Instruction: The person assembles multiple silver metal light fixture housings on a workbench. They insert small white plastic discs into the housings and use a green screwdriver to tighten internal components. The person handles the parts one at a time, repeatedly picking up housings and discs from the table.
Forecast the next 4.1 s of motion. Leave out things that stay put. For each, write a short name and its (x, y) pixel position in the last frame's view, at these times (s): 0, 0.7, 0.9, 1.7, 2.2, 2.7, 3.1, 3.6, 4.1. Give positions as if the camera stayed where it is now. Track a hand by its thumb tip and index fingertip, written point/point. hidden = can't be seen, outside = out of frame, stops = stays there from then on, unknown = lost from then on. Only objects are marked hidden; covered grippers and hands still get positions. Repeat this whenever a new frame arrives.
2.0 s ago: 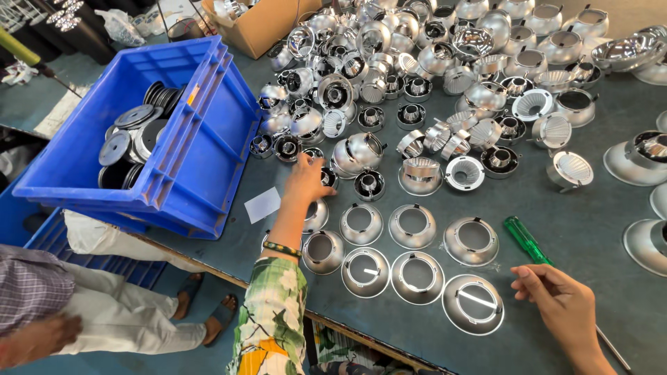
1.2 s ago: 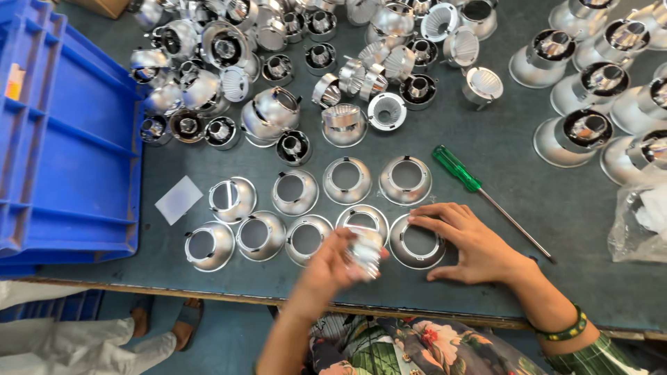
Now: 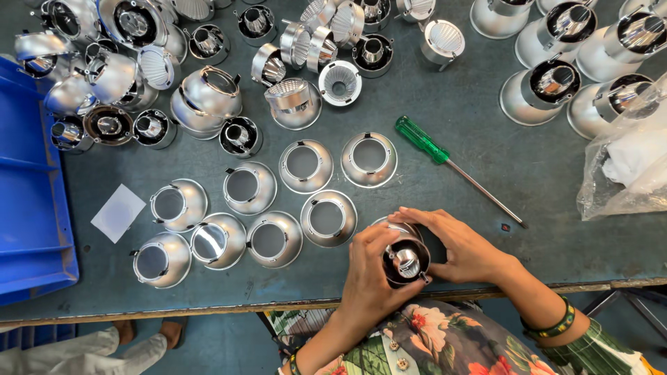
chrome reflector insert: (405, 260) (402, 251) (403, 251) (399, 255) (398, 257) (402, 257) (405, 261) (405, 257) (395, 235)
silver cone housing: (399, 245) (403, 246) (403, 247) (398, 252) (398, 253) (406, 254) (409, 260) (408, 255) (395, 230)
left hand: (425, 282)/(394, 231) (414, 281)/(399, 215) (429, 286)/(401, 216) (418, 285)/(401, 224) (422, 295)/(398, 226) (426, 270)/(402, 224) (427, 271)/(404, 226) (424, 266)/(403, 223) (425, 251)/(389, 206)
right hand: (426, 270)/(404, 208) (421, 269)/(405, 209) (419, 270)/(406, 210) (418, 273)/(404, 210) (418, 275)/(404, 211) (425, 268)/(410, 211) (420, 267)/(403, 234) (418, 265)/(402, 231) (474, 187)/(476, 171)

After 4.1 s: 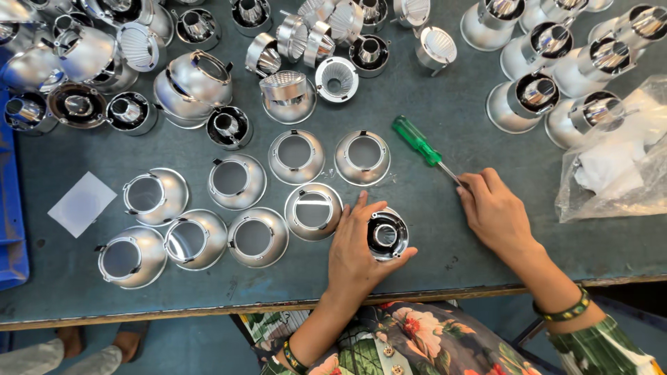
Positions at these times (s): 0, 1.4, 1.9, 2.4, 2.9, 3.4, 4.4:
green-handled screwdriver: (439, 164) (461, 243) (451, 238) (440, 228) (519, 255) (464, 245) (508, 290)
chrome reflector insert: (386, 234) (385, 227) (393, 228) (405, 224) (403, 226) (382, 228) (417, 218)
silver cone housing: (384, 230) (382, 223) (393, 224) (401, 219) (401, 220) (394, 222) (414, 213)
left hand: (414, 251)/(381, 206) (414, 240)/(374, 198) (408, 255)/(380, 196) (421, 249)/(389, 193) (421, 252)/(389, 194) (390, 255)/(371, 195) (439, 242)/(403, 192)
right hand: (459, 190)/(462, 175) (471, 283)/(466, 262) (464, 278)/(460, 241) (459, 273)/(456, 239) (520, 287)/(527, 253) (477, 287)/(467, 250) (496, 308)/(497, 276)

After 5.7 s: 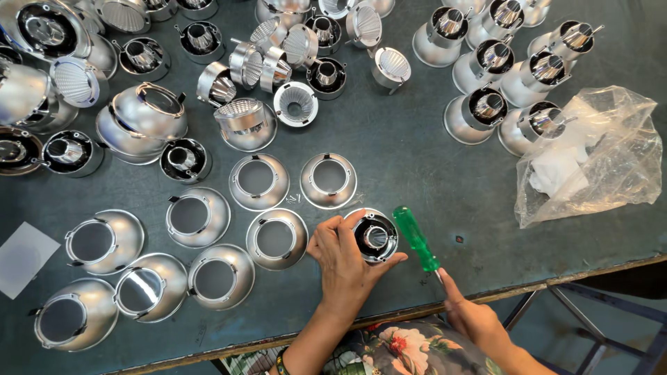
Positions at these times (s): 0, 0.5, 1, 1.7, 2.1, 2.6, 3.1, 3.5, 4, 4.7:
green-handled screwdriver: (436, 271) (454, 240) (431, 152) (541, 33) (421, 107) (430, 107) (447, 98) (453, 97) (406, 121) (390, 141)
chrome reflector insert: (375, 237) (389, 238) (441, 156) hidden hidden hidden (637, 38) (637, 38) (637, 38) hidden
silver cone housing: (370, 231) (379, 235) (418, 168) (595, 62) stops
silver cone housing: (328, 180) (328, 180) (328, 180) (328, 180) (328, 180) (356, 189) (395, 227) (395, 227) (395, 227) (369, 212)
chrome reflector insert: (391, 68) (391, 68) (391, 68) (391, 68) (391, 68) (391, 68) (391, 68) (390, 70) (361, 222) (367, 255)
left hand: (407, 260)/(359, 213) (404, 270)/(356, 205) (371, 291)/(353, 249) (366, 271)/(353, 238) (367, 261)/(359, 229) (362, 209)/(362, 155) (400, 138)/(379, 83) (411, 83)/(375, 37) (373, 253)/(347, 189) (384, 280)/(349, 220)
right hand: (446, 312)/(445, 276) (435, 279)/(442, 244) (435, 185)/(445, 160) (504, 69)/(522, 60) (422, 143)/(415, 138) (426, 146)/(418, 137) (437, 142)/(429, 131) (431, 143)/(433, 127) (397, 175)/(401, 152) (388, 201)/(398, 180)

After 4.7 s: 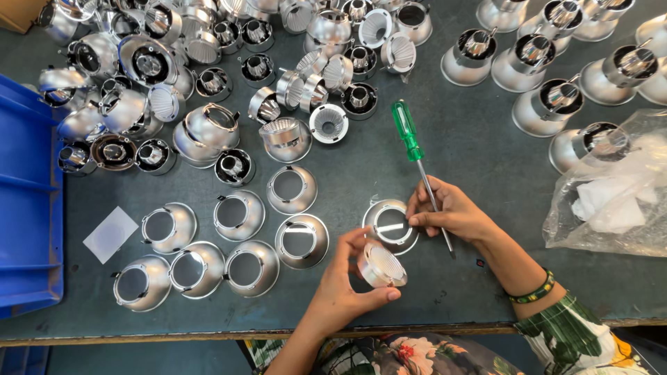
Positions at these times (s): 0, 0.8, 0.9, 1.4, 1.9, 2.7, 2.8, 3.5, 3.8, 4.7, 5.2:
green-handled screwdriver: (418, 160) (405, 178) (405, 179) (404, 181) (403, 185) (469, 260) (492, 274) (452, 262) (451, 260) (461, 265) (476, 270)
silver cone housing: (390, 226) (396, 221) (395, 221) (393, 221) (391, 223) (392, 222) (393, 221) (394, 223) (393, 222) (388, 229) (397, 238)
chrome reflector insert: (380, 266) (394, 221) (394, 221) (392, 225) (389, 227) (397, 226) (397, 225) (397, 226) (397, 225) (397, 227) (404, 244)
left hand: (395, 292)/(369, 232) (412, 248)/(389, 190) (412, 247)/(387, 191) (416, 254)/(388, 201) (410, 251)/(384, 204) (418, 249)/(397, 203) (418, 247)/(396, 202) (417, 248)/(395, 200) (417, 247)/(394, 199) (424, 259)/(374, 208) (431, 267)/(396, 217)
right hand: (412, 218)/(424, 198) (412, 236)/(415, 216) (412, 236)/(414, 216) (412, 237)/(416, 219) (410, 240)/(414, 222) (484, 296)/(478, 262) (491, 301)/(488, 268) (466, 299)/(464, 265) (470, 292)/(471, 260) (476, 302)/(468, 269) (484, 307)/(483, 276)

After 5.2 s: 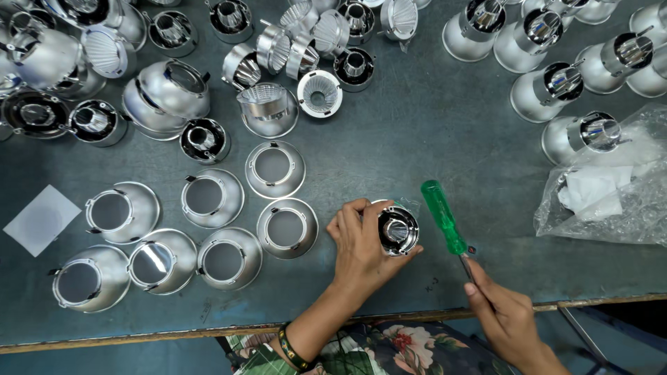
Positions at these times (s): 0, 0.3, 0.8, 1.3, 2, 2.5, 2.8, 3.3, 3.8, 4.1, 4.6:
green-handled screwdriver: (461, 253) (478, 274) (450, 267) (457, 240) (424, 207) (426, 224) (418, 223) (423, 215) (415, 198) (395, 209) (581, 83)
silver cone housing: (392, 225) (392, 226) (392, 227) (392, 225) (370, 230) (373, 225) (372, 225) (375, 223) (372, 238) (369, 235) (522, 112)
chrome reflector insert: (397, 230) (397, 231) (397, 232) (396, 229) (374, 228) (377, 224) (378, 222) (379, 221) (381, 231) (378, 223) (547, 95)
left hand: (421, 253)/(388, 202) (420, 254)/(387, 202) (419, 253)/(389, 203) (416, 252)/(387, 201) (393, 267)/(353, 198) (388, 257)/(353, 193) (387, 251)/(349, 193) (388, 247)/(358, 192) (387, 255)/(366, 203) (382, 257)/(351, 202) (376, 239)/(361, 210)
right hand: (466, 289)/(467, 259) (475, 297)/(478, 270) (460, 300)/(459, 278) (460, 274)/(455, 246) (428, 237)/(415, 221) (442, 251)/(432, 233) (437, 246)/(430, 225) (437, 240)/(433, 217) (402, 245)/(407, 220) (395, 235)/(399, 229) (544, 86)/(554, 91)

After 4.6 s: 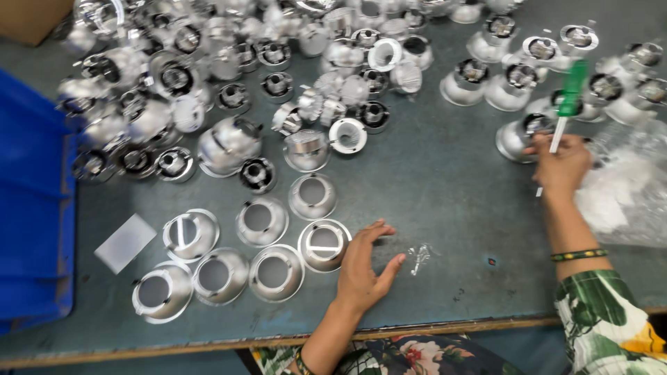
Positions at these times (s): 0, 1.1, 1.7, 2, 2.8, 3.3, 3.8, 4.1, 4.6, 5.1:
green-handled screwdriver: (564, 117) (454, 161) (442, 170) (438, 173) (444, 170) (426, 180) (398, 200) (397, 203) (393, 208) (393, 211)
silver cone housing: (519, 143) (553, 96) stops
chrome reflector insert: (538, 128) (572, 82) (572, 82) (572, 82) (572, 82) (572, 82) (572, 82) (572, 82) (572, 82) hidden
silver cone housing: (324, 245) (398, 247) (382, 234) (382, 234) (382, 234) (382, 234) (390, 233) (388, 235) stops
chrome reflector insert: (347, 135) (347, 135) (347, 135) (366, 148) (387, 166) (381, 192) (392, 227) (391, 227) (388, 228) (386, 229)
left hand: (402, 255)/(387, 228) (411, 252)/(398, 217) (359, 167)/(347, 116) (370, 172)/(365, 126) (387, 194)/(378, 147) (396, 218)/(370, 172) (412, 253)/(376, 206) (415, 270)/(378, 199) (401, 259)/(391, 207) (397, 262)/(388, 212)
right hand: (533, 121)/(543, 125) (452, 183)/(447, 174) (441, 195)/(437, 181) (438, 197)/(434, 184) (440, 195)/(436, 184) (418, 219)/(419, 189) (407, 246)/(398, 205) (408, 248)/(399, 208) (406, 252)/(398, 212) (403, 256)/(398, 213)

